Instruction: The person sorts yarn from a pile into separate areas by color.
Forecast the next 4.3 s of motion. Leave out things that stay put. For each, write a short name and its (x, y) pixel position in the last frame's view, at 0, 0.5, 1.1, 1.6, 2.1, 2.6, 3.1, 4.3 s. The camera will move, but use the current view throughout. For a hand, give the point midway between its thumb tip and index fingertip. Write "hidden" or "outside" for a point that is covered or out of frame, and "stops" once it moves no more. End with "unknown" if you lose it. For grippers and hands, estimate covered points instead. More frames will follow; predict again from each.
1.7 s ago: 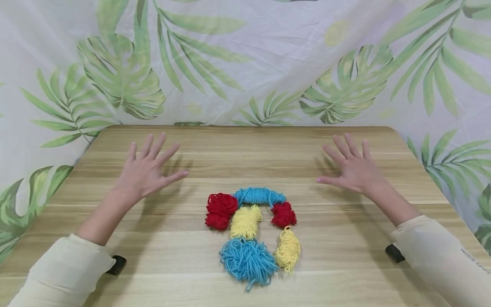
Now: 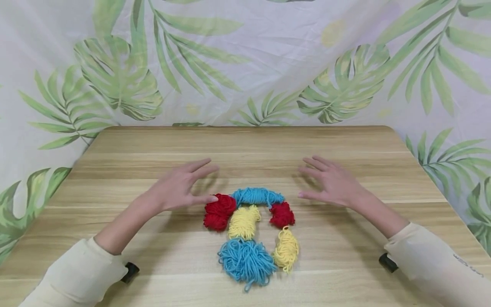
large red yarn bundle: (219, 212) (219, 212) (219, 212) (221, 211) (218, 208) (212, 201) (204, 195) (172, 182)
left hand: (209, 181) (212, 201) (213, 211) (212, 210) (206, 206) (200, 199) (192, 193) (160, 182)
right hand: (289, 181) (286, 180) (281, 186) (277, 191) (274, 195) unknown

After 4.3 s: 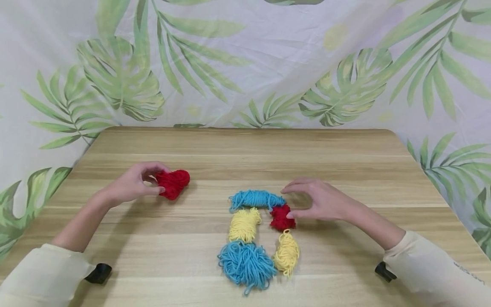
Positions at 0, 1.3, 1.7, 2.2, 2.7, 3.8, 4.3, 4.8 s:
large red yarn bundle: (173, 183) (142, 182) (137, 183) (138, 185) stops
small red yarn bundle: (282, 218) (282, 218) (282, 218) (282, 219) (282, 219) (287, 208) (282, 203) (276, 199)
left hand: (161, 183) (129, 180) (124, 182) (127, 184) (132, 182) (135, 184) stops
right hand: (274, 203) (276, 211) (276, 215) (275, 218) (275, 217) (280, 206) (275, 201) (268, 198)

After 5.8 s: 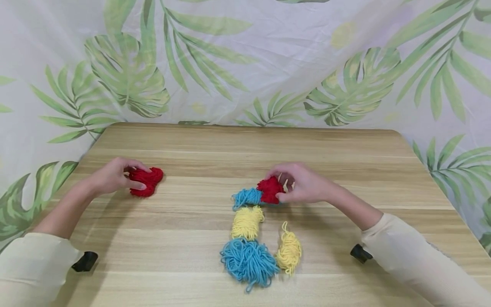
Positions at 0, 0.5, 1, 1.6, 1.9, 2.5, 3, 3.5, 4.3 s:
small red yarn bundle: (270, 190) (262, 190) (256, 189) (248, 186) (244, 184) (233, 184) (223, 184) (214, 182) (196, 182)
right hand: (262, 188) (254, 188) (248, 186) (242, 184) (237, 182) (226, 181) (216, 181) (207, 180) (188, 180)

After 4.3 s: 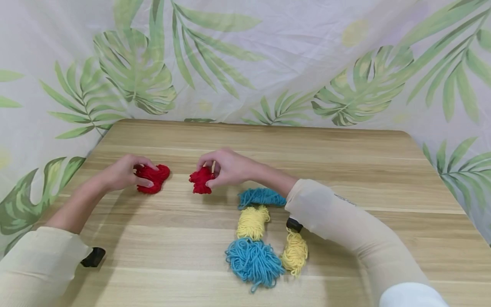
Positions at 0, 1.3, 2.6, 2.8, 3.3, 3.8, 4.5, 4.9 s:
small red yarn bundle: (202, 180) (190, 179) (176, 182) stops
right hand: (195, 178) (183, 176) (169, 179) (169, 178) (175, 175) (176, 176) (208, 174) (233, 174)

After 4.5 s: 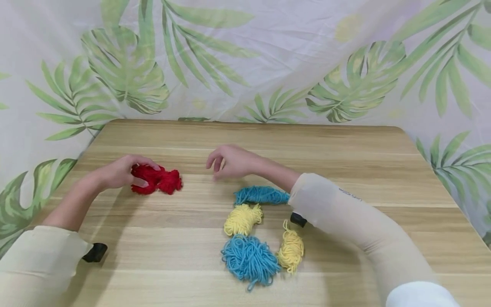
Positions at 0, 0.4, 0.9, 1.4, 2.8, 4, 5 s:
narrow blue yarn skein: (262, 195) (262, 195) (262, 195) (262, 195) (259, 194) (268, 179) (274, 161)
left hand: (147, 178) (147, 178) (147, 176) (157, 165) (224, 184) (244, 219) (251, 256)
right hand: (202, 173) (227, 173) (245, 182) (253, 193) (260, 193) (269, 178) (274, 163)

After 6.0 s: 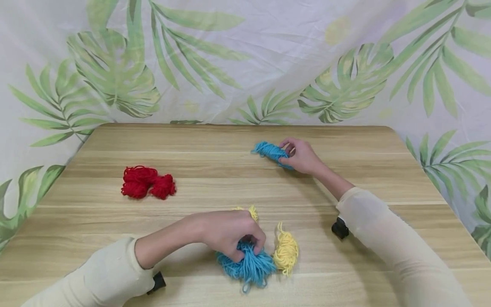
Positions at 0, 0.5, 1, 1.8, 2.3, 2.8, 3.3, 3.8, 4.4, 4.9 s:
large loose blue yarn bundle: (248, 263) (255, 262) (263, 253) (260, 206) (252, 184) (244, 172) (242, 161) (244, 157) (248, 153) (249, 152)
left hand: (239, 255) (243, 252) (247, 242) (239, 202) (233, 183) (228, 171) (226, 159) (229, 152) (232, 147) (234, 146)
right hand: (270, 154) (268, 151) (269, 149) (263, 149) stops

